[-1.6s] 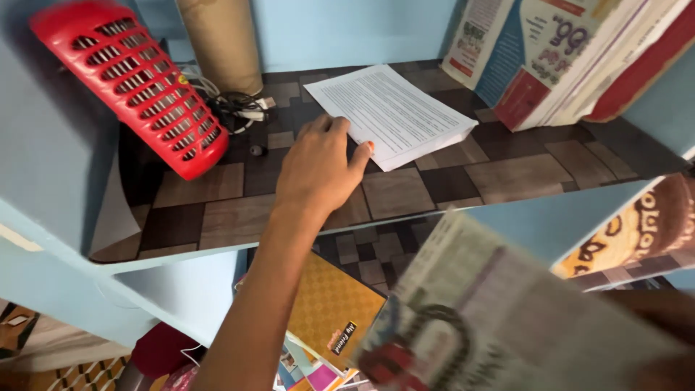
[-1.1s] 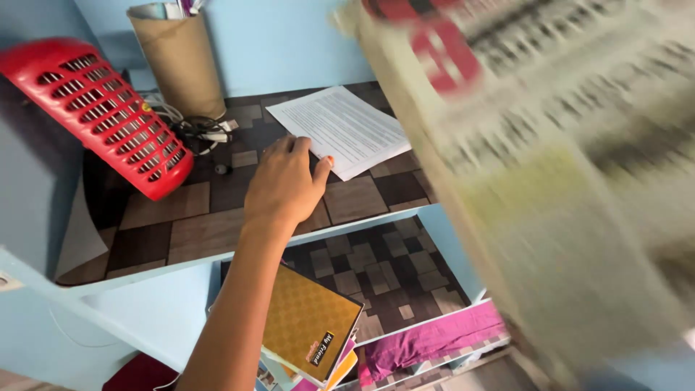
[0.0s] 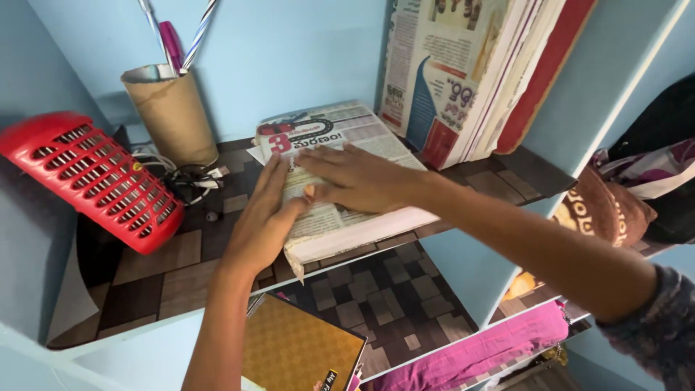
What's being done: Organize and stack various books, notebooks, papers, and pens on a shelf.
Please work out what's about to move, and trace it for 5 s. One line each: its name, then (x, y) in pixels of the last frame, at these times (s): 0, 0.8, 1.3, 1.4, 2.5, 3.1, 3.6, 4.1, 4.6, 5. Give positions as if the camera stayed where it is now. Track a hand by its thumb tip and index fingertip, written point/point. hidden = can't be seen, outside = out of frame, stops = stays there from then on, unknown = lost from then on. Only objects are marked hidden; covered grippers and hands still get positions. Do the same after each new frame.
thick newspaper-covered book: (342, 182) (348, 183) (342, 164) (346, 139) (327, 109) (341, 164) (339, 173) (353, 159) (359, 150) (351, 129)
white printed sheets: (255, 154) (255, 154) (255, 154) (255, 154) (255, 154) hidden hidden hidden (267, 144) (304, 164)
left hand: (307, 208)/(288, 160) (287, 154)/(289, 159) (298, 136)/(305, 133) (295, 114)/(293, 97) (288, 87)/(282, 86) (295, 153)/(261, 168) (261, 147)/(242, 126) (270, 145)/(238, 137) (269, 153)/(236, 120) (270, 153)/(266, 123)
right hand: (313, 191)/(304, 157) (353, 140)/(370, 132) (351, 126)/(360, 127) (359, 85)/(359, 98) (355, 70)/(360, 93) (348, 125)/(374, 102) (320, 164)/(331, 135) (315, 256)/(315, 177) (307, 211)/(301, 185) (325, 142)/(359, 99)

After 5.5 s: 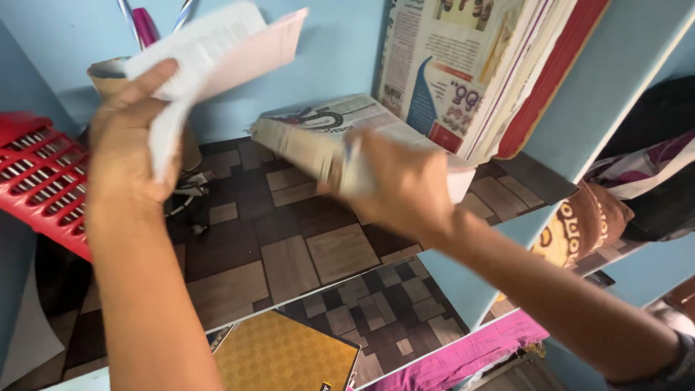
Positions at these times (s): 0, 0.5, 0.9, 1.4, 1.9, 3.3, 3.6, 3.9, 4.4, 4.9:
thick newspaper-covered book: (353, 147) (357, 190) (357, 190) (357, 190) (358, 182) (354, 172) (353, 175) (355, 175) (367, 172) (389, 112)
white printed sheets: (212, 65) (301, 134) (321, 156) (319, 153) (324, 148) (318, 132) (320, 135) (321, 135) (325, 132) (294, 110)
left hand: (168, 99)/(176, 67) (272, 151)/(260, 121) (281, 158)/(244, 110) (272, 141)/(226, 138) (275, 136)/(258, 152) (270, 120)/(284, 118) (278, 126)/(267, 111) (278, 128)/(271, 118) (274, 132)/(257, 124) (246, 123)/(240, 124)
right hand: (321, 184)/(349, 141) (397, 123)/(395, 129) (341, 124)/(347, 116) (336, 149)/(363, 115) (347, 112)/(362, 127) (366, 104)/(355, 124) (364, 109)/(359, 126) (364, 108)/(361, 127) (371, 103)/(377, 126) (419, 44)/(436, 49)

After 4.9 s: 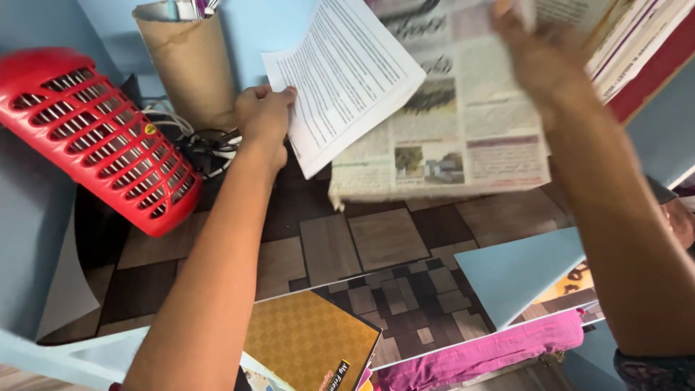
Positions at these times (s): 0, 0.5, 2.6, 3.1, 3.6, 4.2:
thick newspaper-covered book: (445, 92) (491, 70) (496, 87) stops
white printed sheets: (342, 81) (342, 147) (246, 191) stops
brown exercise notebook: (307, 341) (307, 341) (289, 360) outside (198, 222) (346, 167)
left hand: (291, 90)/(284, 91) (292, 130)/(271, 92) (296, 363)/(246, 374) (175, 390)/(171, 350) (193, 154)/(224, 121) (295, 85)/(264, 63)
right hand: (501, 13)/(515, 22) (559, 49)/(648, 15) unknown

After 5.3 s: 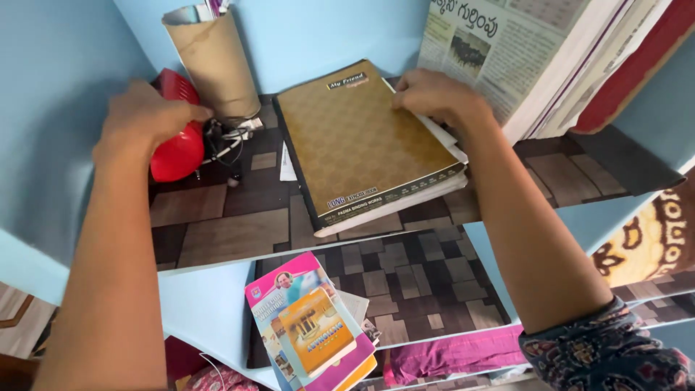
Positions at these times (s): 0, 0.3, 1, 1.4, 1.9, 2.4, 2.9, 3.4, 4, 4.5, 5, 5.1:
brown exercise notebook: (367, 147) (366, 148) (363, 146) (359, 148) (360, 150) (363, 152) (366, 150) (364, 154) (380, 163) (372, 159) (370, 154) (368, 148)
red insect zapper lamp: (177, 133) (170, 128) (99, 140) (120, 141) (130, 133) (145, 146) (175, 137) stops
left hand: (206, 106)/(146, 87) (193, 121)/(137, 97) (166, 188)/(30, 152) (177, 183)/(68, 156) (172, 163)/(141, 166) (174, 166)/(103, 153) (379, 163)/(321, 111) (380, 150)/(349, 103) (422, 140)/(421, 123) (421, 138)/(415, 125) (415, 119)/(407, 106) (409, 114)/(403, 100)
right hand: (394, 105)/(399, 93) (393, 104)/(399, 95) (388, 108)/(395, 99) (385, 107)/(393, 98) (387, 110)/(394, 101) (389, 109)/(396, 102) (391, 108)/(403, 106) (389, 108)/(419, 119) (416, 95)/(409, 79) (419, 72)/(410, 61) (420, 57)/(417, 56) (410, 58)/(413, 54)

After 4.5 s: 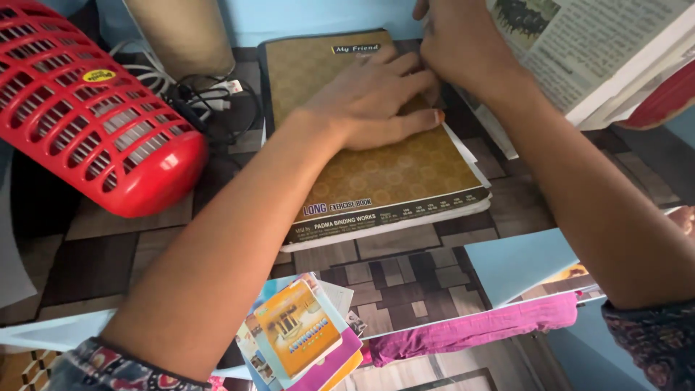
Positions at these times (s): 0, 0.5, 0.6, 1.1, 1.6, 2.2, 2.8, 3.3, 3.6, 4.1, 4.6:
brown exercise notebook: (369, 141) (370, 136) (369, 128) (364, 133) (358, 130) (362, 53) outside outside outside outside (516, 69)
left hand: (438, 119)/(427, 99) (436, 94)/(423, 74) (431, 85)/(420, 64) (378, 78)/(359, 47) (311, 56)/(229, 11) outside outside outside (379, 78)/(340, 50) (375, 89)/(335, 62) (377, 72)/(335, 48)
right hand: (434, 28)/(423, 12) (437, 8)/(432, 6) (425, 8)/(429, 3) (407, 24)/(414, 23) (380, 45)/(410, 21) outside outside outside outside outside outside

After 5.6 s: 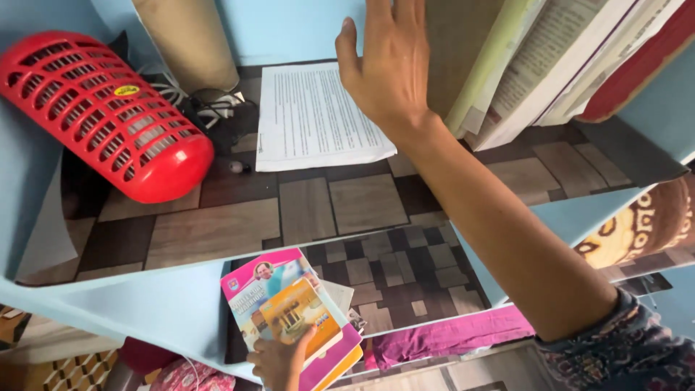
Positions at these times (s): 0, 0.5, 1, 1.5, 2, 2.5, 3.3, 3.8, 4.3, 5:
small orange dictionary: (301, 319) (307, 315) (309, 240) outside (353, 48) (364, 37) (400, 2) (396, 4) outside (399, 9)
teal and purple booklet: (317, 354) (322, 346) (321, 278) outside outside outside (312, 59) outside outside outside
left hand: (315, 331)/(262, 349) (313, 322)/(290, 328) outside/(201, 341) (313, 7)/outside outside (306, 44)/(307, 14) outside outside outside (311, 3)/outside
right hand: (357, 25)/outside (359, 25)/(373, 2) (357, 11)/outside outside outside (354, 3)/outside outside outside outside outside

